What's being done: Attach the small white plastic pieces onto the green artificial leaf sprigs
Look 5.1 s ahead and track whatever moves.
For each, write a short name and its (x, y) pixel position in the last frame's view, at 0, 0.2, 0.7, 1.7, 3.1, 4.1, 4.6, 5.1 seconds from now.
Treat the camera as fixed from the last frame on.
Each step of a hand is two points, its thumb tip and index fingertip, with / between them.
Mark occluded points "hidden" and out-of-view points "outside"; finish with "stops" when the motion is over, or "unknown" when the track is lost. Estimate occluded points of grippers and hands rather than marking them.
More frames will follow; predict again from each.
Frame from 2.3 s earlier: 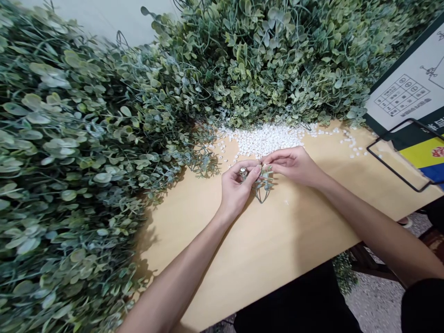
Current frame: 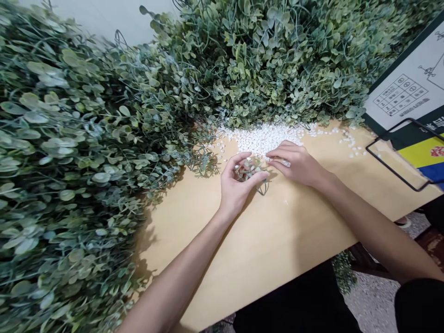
green artificial leaf sprig: (253, 174) (254, 176) (253, 176) (254, 185) (255, 184) (255, 185) (254, 186) (259, 179)
small white plastic piece: hidden (269, 155) (270, 154) (265, 163) (260, 162) (261, 166) (261, 168) hidden
left hand: (266, 171)/(252, 157) (268, 172)/(258, 169) (262, 169)/(252, 168) (262, 168)/(261, 174) (261, 168)/(260, 174) (261, 167)/(259, 174) (263, 171)/(260, 176) (255, 161)/(260, 165)
right hand: (271, 160)/(265, 159) (273, 159)/(268, 159) (272, 156)/(271, 155) (268, 168)/(269, 154) (263, 168)/(262, 160) (262, 167)/(261, 165) (264, 169)/(262, 170) (266, 164)/(267, 159)

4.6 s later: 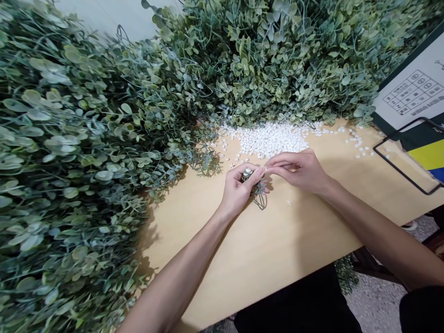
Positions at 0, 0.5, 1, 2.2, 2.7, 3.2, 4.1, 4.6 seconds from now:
green artificial leaf sprig: (257, 187) (262, 179) (350, 209) hidden hidden hidden hidden hidden
green artificial leaf sprig: (206, 160) (206, 160) (206, 160) (206, 160) (201, 146) (244, 154) (259, 155) (275, 170)
left hand: (267, 171)/(262, 176) (258, 161)/(263, 165) (253, 159)/(266, 162) (272, 176)/(271, 182) (274, 175)/(272, 179) (221, 151)/(254, 163) (263, 169)/(251, 163) (268, 173)/(267, 173)
right hand: (267, 169)/(265, 171) (269, 165)/(271, 159) (368, 185)/(372, 177) (211, 153)/(205, 155) (216, 141)/(200, 142) (261, 150)/(253, 134) (285, 145)/(279, 144) (286, 143)/(279, 144)

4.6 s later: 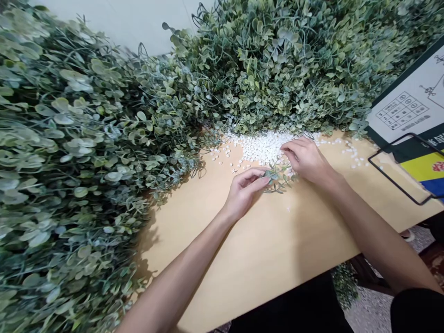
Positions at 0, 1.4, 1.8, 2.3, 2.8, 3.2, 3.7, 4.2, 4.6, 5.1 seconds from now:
green artificial leaf sprig: (276, 177) (276, 174) (273, 181) (270, 178) (268, 182) (269, 184) (264, 183) (264, 183) (265, 183) (266, 188)
small white plastic piece: hidden hidden (274, 155) (274, 157) (269, 160) (267, 164) (267, 163) (266, 164) (266, 164) (265, 169)
left hand: (270, 179)/(268, 179) (272, 178)/(271, 171) (271, 175)/(268, 181) (267, 175)/(261, 168) (266, 171)/(266, 174) (269, 174)/(268, 175) (262, 170)/(263, 176) (262, 170)/(263, 176) (264, 171)/(264, 177) (265, 173)/(265, 182)
right hand: (286, 151)/(280, 152) (287, 160)/(274, 159) (281, 159)/(272, 158) (271, 162)/(276, 154) (271, 165)/(273, 152) (269, 167)/(270, 156) (268, 169)/(269, 158) (267, 173)/(269, 159) (267, 171)/(269, 159) (266, 177)/(268, 164)

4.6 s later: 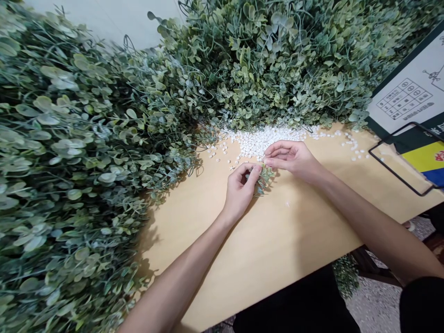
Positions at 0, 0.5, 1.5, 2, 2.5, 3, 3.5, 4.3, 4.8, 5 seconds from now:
green artificial leaf sprig: (263, 179) (264, 184) (266, 188) (262, 177) (260, 173) (261, 175) (262, 176) (260, 180) stops
small white plastic piece: (264, 160) (262, 164) (266, 171) hidden hidden hidden hidden hidden hidden hidden
small white plastic piece: hidden hidden hidden hidden hidden (276, 144) (267, 157) (265, 165) stops
left hand: (262, 166)/(262, 173) (262, 169)/(263, 178) (268, 172)/(265, 182) (257, 164)/(255, 170) (267, 171)/(259, 165) (270, 174)/(258, 169) (266, 171)/(261, 165) (260, 167)/(258, 174) stops
right hand: (265, 167)/(266, 155) (264, 173)/(265, 159) (267, 176)/(270, 172) (279, 141)/(280, 139) (283, 156)/(274, 154) (282, 147)/(274, 145) (268, 161)/(268, 144) (267, 171)/(266, 151) stops

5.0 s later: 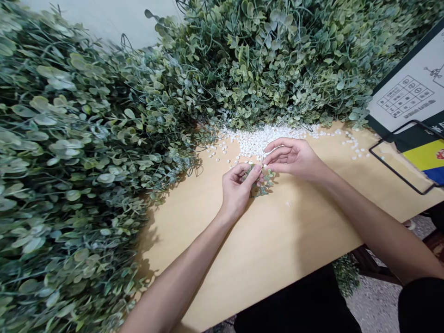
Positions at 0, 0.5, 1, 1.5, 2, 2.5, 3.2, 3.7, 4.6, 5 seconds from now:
green artificial leaf sprig: (260, 180) (260, 180) (261, 181) (261, 180) (260, 179) (260, 180) (261, 181) (262, 183) (248, 174) (248, 174)
right hand: (267, 172)/(266, 153) (266, 169)/(265, 154) (265, 169)/(264, 156) (265, 169)/(265, 157) (265, 167)/(265, 157) (265, 168)/(264, 158) (264, 175)/(267, 157) (263, 175)/(268, 164) (281, 156)/(272, 151) (280, 150)/(273, 148)

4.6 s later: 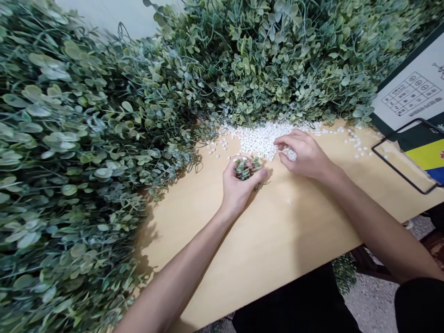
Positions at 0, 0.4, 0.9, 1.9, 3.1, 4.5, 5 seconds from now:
small white plastic piece: hidden (277, 143) (269, 148) (263, 158) stops
left hand: (269, 169)/(251, 170) (265, 164)/(259, 165) (265, 165)/(255, 161) (262, 163)/(261, 172) (262, 163)/(261, 174) (266, 164)/(264, 176) (263, 163)/(262, 172)
right hand: (282, 153)/(273, 147) (282, 146)/(275, 145) (269, 152)/(273, 145) (266, 160)/(266, 152) (266, 159)/(267, 152) (266, 164)/(268, 149) (268, 165)/(270, 150)

